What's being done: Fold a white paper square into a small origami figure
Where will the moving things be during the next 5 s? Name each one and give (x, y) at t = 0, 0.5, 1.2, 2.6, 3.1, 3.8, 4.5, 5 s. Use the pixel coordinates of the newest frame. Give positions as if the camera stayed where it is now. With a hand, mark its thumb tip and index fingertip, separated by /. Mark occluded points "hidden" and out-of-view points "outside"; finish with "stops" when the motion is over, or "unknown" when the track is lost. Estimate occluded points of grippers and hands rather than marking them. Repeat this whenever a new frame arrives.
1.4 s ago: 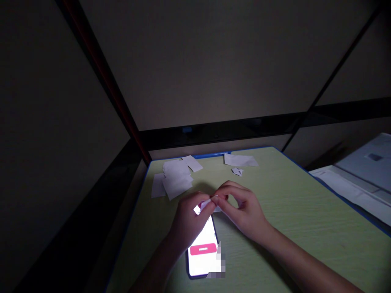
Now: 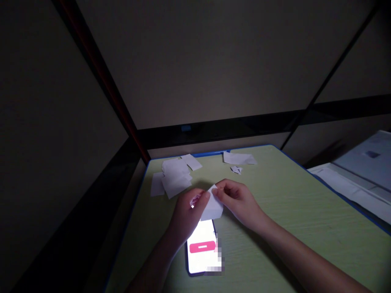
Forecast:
folded white origami paper: (212, 203) (213, 204) (212, 202) (208, 195) (207, 186) (207, 181) (205, 195) (206, 200)
left hand: (209, 194)/(209, 204) (210, 196)/(211, 204) (208, 195)/(208, 201) (205, 194)/(203, 196) (200, 190)/(201, 193) (209, 195)/(209, 194) (202, 191)/(199, 201) (201, 191)/(203, 194)

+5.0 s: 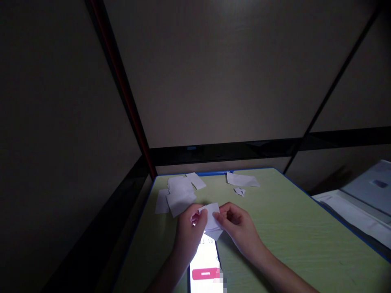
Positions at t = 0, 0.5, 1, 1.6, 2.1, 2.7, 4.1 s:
left hand: (206, 211)/(208, 214) (207, 212)/(208, 217) (204, 210)/(205, 217) (206, 211)/(208, 219) (205, 208)/(207, 216) (207, 207)/(204, 218) (222, 225)/(224, 228)
right hand: (215, 213)/(220, 219) (218, 209)/(218, 212) (217, 210)/(219, 214) (221, 210)/(216, 204) (219, 221)/(208, 210) (219, 214)/(216, 213) (217, 211)/(223, 219)

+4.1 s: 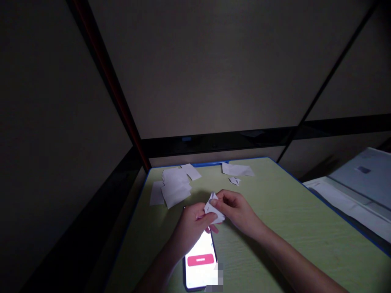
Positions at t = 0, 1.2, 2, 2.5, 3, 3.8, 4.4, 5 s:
folded white origami paper: (213, 208) (208, 204) (212, 210) (214, 211) (209, 203) (212, 206) (206, 200) (206, 200)
left hand: (217, 215)/(219, 218) (209, 203)/(210, 214) (214, 208)/(214, 220) (215, 209)/(215, 220) (209, 203)/(209, 215) (212, 205)/(212, 216) (205, 200)/(207, 211) (205, 200)/(206, 213)
right hand: (213, 201)/(218, 208) (212, 205)/(218, 216) (215, 197)/(215, 203) (217, 196)/(220, 207) (224, 188)/(220, 195) (214, 199)/(220, 211) (212, 203)/(216, 217) (212, 203)/(215, 215)

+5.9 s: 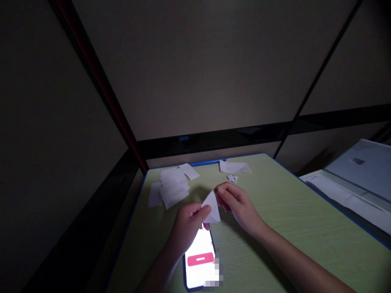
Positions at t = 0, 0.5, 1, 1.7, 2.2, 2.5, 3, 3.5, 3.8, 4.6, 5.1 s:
folded white origami paper: (211, 208) (202, 196) (205, 197) (212, 208) (212, 207) (211, 204) (209, 209) (211, 207) (210, 205) (206, 203) (204, 202)
left hand: (210, 206)/(210, 220) (205, 202)/(208, 211) (202, 201)/(205, 200) (210, 206)/(213, 209) (208, 204)/(209, 206) (207, 204)/(208, 203) (205, 202)/(208, 202) (203, 204)/(210, 201) (201, 202)/(207, 205) (196, 201)/(202, 205) (194, 199)/(198, 199)
right hand: (216, 193)/(219, 202) (209, 202)/(211, 194) (211, 199)/(216, 206) (217, 199)/(216, 198) (214, 202)/(212, 201) (215, 198)/(214, 198) (216, 204)/(213, 203) (215, 201)/(212, 199) (214, 201)/(212, 201) (212, 198)/(212, 199) (215, 196)/(212, 195)

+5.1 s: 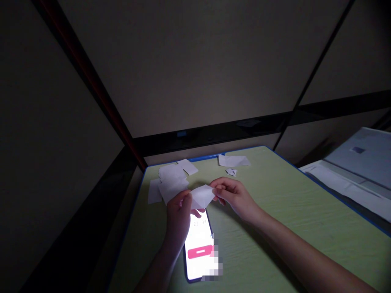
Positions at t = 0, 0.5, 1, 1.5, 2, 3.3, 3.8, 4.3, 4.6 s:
folded white origami paper: (202, 197) (209, 202) (210, 198) (209, 200) (212, 201) stops
left hand: (192, 194)/(197, 195) (206, 198)/(210, 205) (206, 198)/(210, 200) (206, 198)/(210, 202) (207, 201)/(210, 206) (209, 204)/(211, 209) (210, 206)/(213, 212) (209, 205)/(211, 210) (208, 204)/(211, 209)
right hand: (213, 191)/(210, 190) (215, 187)/(211, 186) (212, 188)/(209, 192) (212, 186)/(210, 195) (213, 184)/(209, 190) (213, 185)/(207, 190) (214, 185)/(209, 190) (222, 176)/(216, 184) (213, 186)/(214, 198)

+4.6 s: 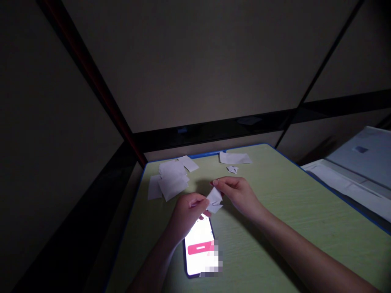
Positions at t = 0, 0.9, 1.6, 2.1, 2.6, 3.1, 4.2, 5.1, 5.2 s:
right hand: (214, 183)/(215, 194) (207, 195)/(211, 200) (225, 174)/(221, 178) (211, 189)/(212, 193) (212, 186)/(211, 189) (211, 188)/(210, 189) (211, 189)/(213, 196) (213, 183)/(212, 195) (213, 183)/(211, 194)

